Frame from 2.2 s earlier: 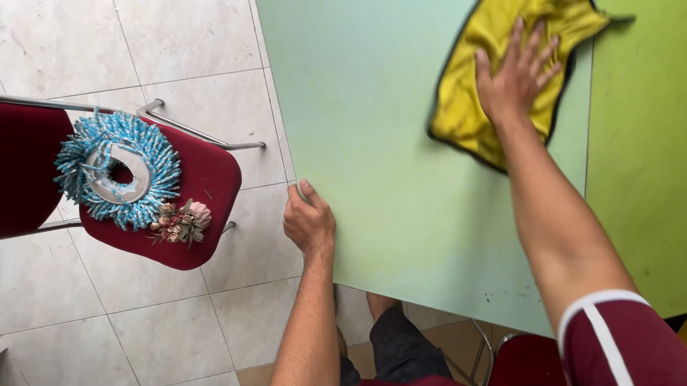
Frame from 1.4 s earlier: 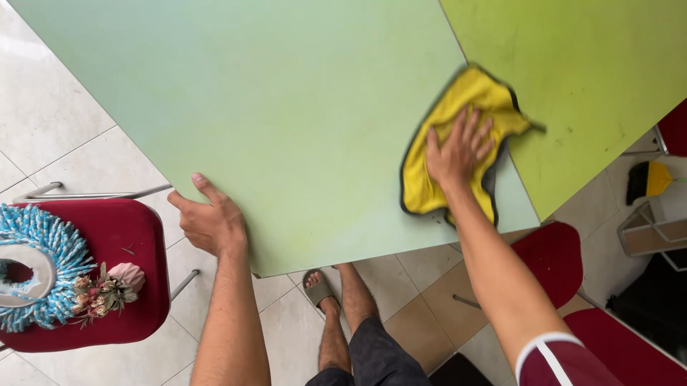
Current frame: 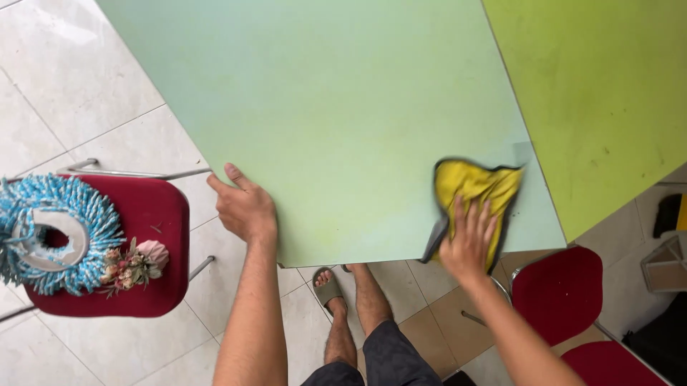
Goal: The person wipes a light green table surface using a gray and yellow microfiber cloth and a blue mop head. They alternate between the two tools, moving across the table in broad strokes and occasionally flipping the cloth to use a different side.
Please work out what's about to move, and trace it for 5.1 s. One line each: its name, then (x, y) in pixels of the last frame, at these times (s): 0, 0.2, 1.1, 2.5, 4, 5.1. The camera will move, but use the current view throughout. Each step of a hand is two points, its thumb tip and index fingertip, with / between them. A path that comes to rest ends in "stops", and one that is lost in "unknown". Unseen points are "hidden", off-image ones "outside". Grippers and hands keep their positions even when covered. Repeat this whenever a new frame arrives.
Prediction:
gray and yellow microfiber cloth: (472, 211) (454, 156) (444, 117) (480, 165) (499, 133) outside
left hand: (227, 165)/(216, 173) (230, 162)/(213, 171) (253, 157)/(205, 166) (442, 138)/(423, 109) (255, 157)/(202, 155) (259, 164)/(205, 160)
right hand: (441, 233)/(452, 193) (414, 150)/(446, 116) (398, 107)/(439, 65) (546, 157)/(550, 152) (463, 155)/(477, 108) outside

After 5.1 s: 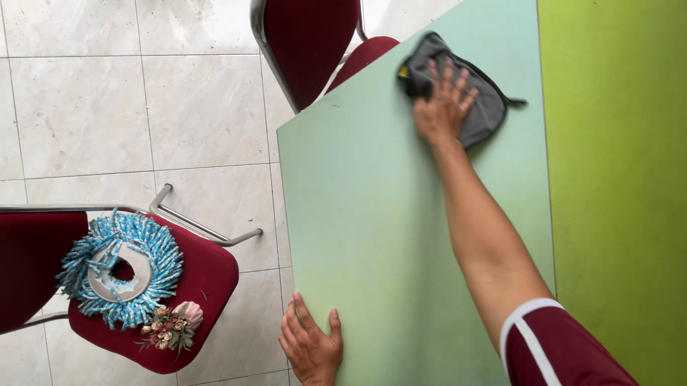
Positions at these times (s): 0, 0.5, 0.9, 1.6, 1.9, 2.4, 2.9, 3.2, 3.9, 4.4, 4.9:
gray and yellow microfiber cloth: (454, 91) (438, 40) (530, 1) (475, 166) (460, 149) (505, 342) (378, 354) outside (516, 346) (527, 283) (520, 287)
right hand: (422, 103)/(432, 61) (407, 65)/(399, 39) (494, 0)/outside (459, 204)/(456, 153) (424, 170)/(445, 131) (490, 370)/(485, 325) outside/(353, 352) outside (492, 363)/(504, 327) (498, 297)/(515, 261) (498, 312)/(504, 264)

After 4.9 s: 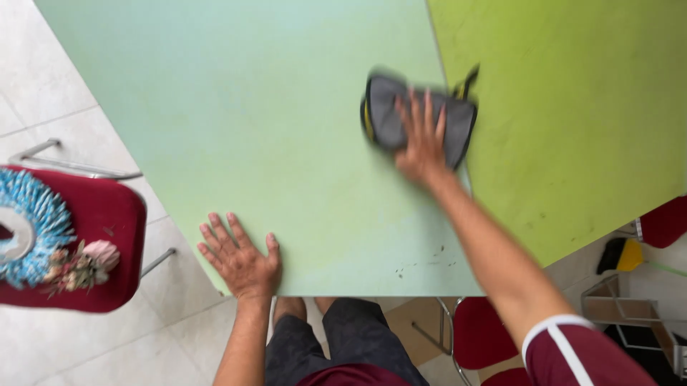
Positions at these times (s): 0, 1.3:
gray and yellow microfiber cloth: (419, 120) (341, 245)
left hand: (271, 236)/(230, 213) (259, 265)/(237, 237)
right hand: (404, 156)/(395, 98) (319, 274)/(315, 229)

